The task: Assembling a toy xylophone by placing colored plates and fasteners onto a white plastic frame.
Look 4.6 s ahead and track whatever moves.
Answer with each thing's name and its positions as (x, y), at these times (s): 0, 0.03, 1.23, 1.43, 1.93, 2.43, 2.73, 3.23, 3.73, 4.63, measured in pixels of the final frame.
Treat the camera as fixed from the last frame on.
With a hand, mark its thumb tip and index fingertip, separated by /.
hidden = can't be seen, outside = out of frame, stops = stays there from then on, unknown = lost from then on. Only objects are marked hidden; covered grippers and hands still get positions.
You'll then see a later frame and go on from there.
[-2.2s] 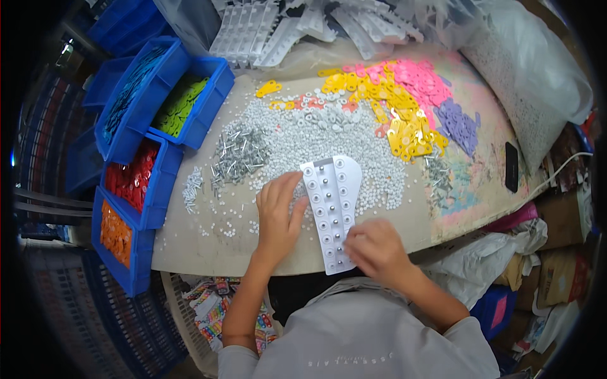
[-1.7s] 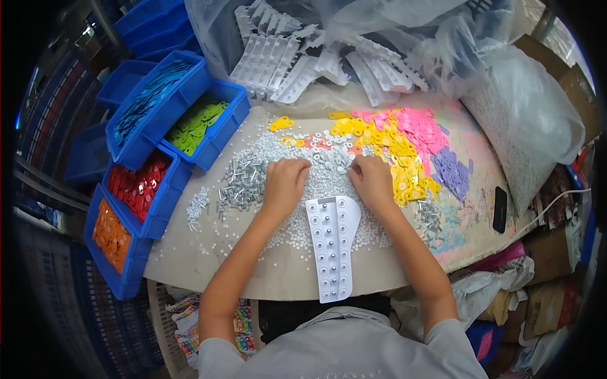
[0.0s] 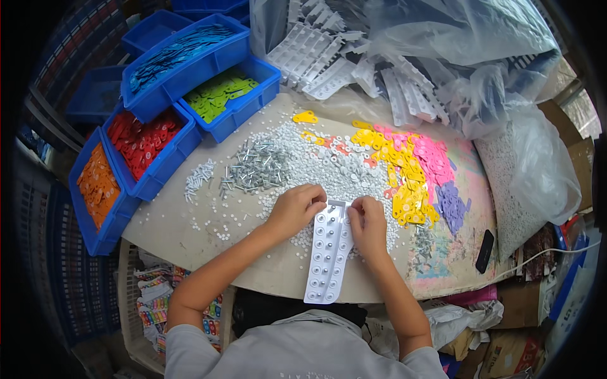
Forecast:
small white plastic washer: hidden hidden hidden hidden hidden hidden hidden hidden (328, 178) (320, 231)
small white plastic washer: hidden hidden hidden hidden hidden hidden hidden (381, 169) (383, 166) (344, 233)
left hand: (321, 208)/(320, 204) (321, 208)/(320, 204) (314, 156)/(313, 154) (316, 165)/(315, 161) (320, 221)/(322, 218) (321, 222)/(318, 218) (323, 186)/(318, 185) (324, 163)/(322, 161) (323, 187)/(325, 180) (319, 235)/(317, 231)
right hand: (349, 211)/(352, 208) (349, 212)/(352, 208) (369, 148)/(371, 146) (368, 150)/(370, 148) (351, 223)/(352, 219) (347, 224)/(350, 222) (359, 219)/(361, 216) (383, 177)/(383, 173) (386, 178)/(385, 173) (345, 238)/(346, 233)

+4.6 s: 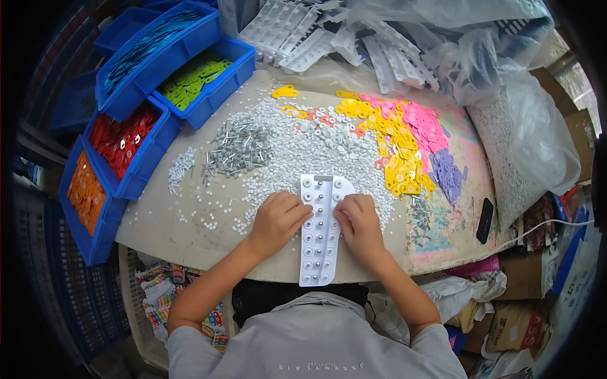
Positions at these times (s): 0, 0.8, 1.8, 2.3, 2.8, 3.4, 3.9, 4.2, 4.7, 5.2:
left hand: (310, 215)/(308, 210) (354, 156)/(352, 156) (307, 229)/(309, 224) (307, 228)/(308, 223) (293, 144)/(293, 143) (304, 137)/(301, 134) (309, 245)/(312, 240) (309, 241)/(308, 237) (302, 223)/(301, 219) (290, 111)/(288, 108)
right hand: (338, 215)/(338, 210) (372, 152)/(375, 151) (337, 229)/(337, 224) (337, 231)/(336, 223) (371, 196)/(371, 191) (369, 138)/(372, 137) (342, 236)/(342, 230) (334, 240)/(334, 235) (339, 237)/(341, 230) (335, 105)/(335, 105)

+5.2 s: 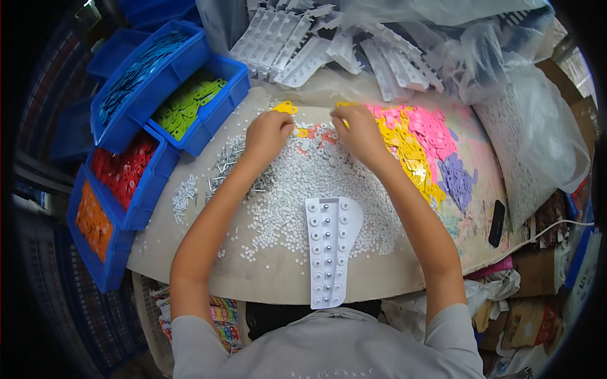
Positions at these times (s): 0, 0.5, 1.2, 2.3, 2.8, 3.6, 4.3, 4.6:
small white plastic washer: hidden hidden (348, 261) (336, 273) stops
left hand: (291, 128)/(289, 125) (299, 132)/(296, 129) (316, 271)/(318, 266) (318, 276)/(318, 272) (301, 148)/(303, 142) (307, 153)/(306, 149) (305, 167)/(306, 161) (314, 276)/(318, 271)
right hand: (337, 119)/(337, 119) (304, 107)/(307, 102) (351, 261)/(353, 257) (342, 279)/(337, 269) (346, 276)/(346, 271) (359, 142)/(362, 140) (351, 280)/(350, 275) (342, 287)/(341, 283)

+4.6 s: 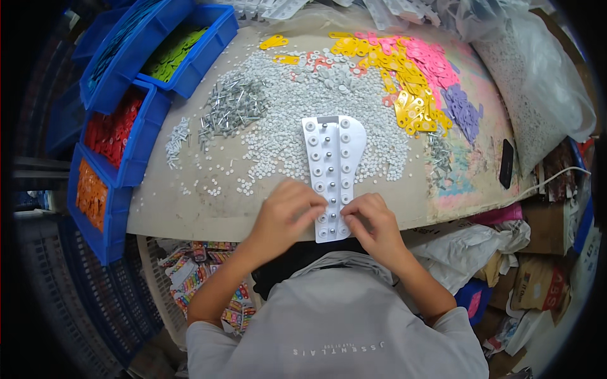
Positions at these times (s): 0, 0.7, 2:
small white plastic washer: (324, 206) (324, 219) (323, 217)
left hand: (317, 207)/(321, 200) (322, 220)/(318, 213) (302, 206)/(305, 200)
right hand: (349, 219)/(347, 215) (345, 218)/(346, 213) (356, 91)/(355, 86)

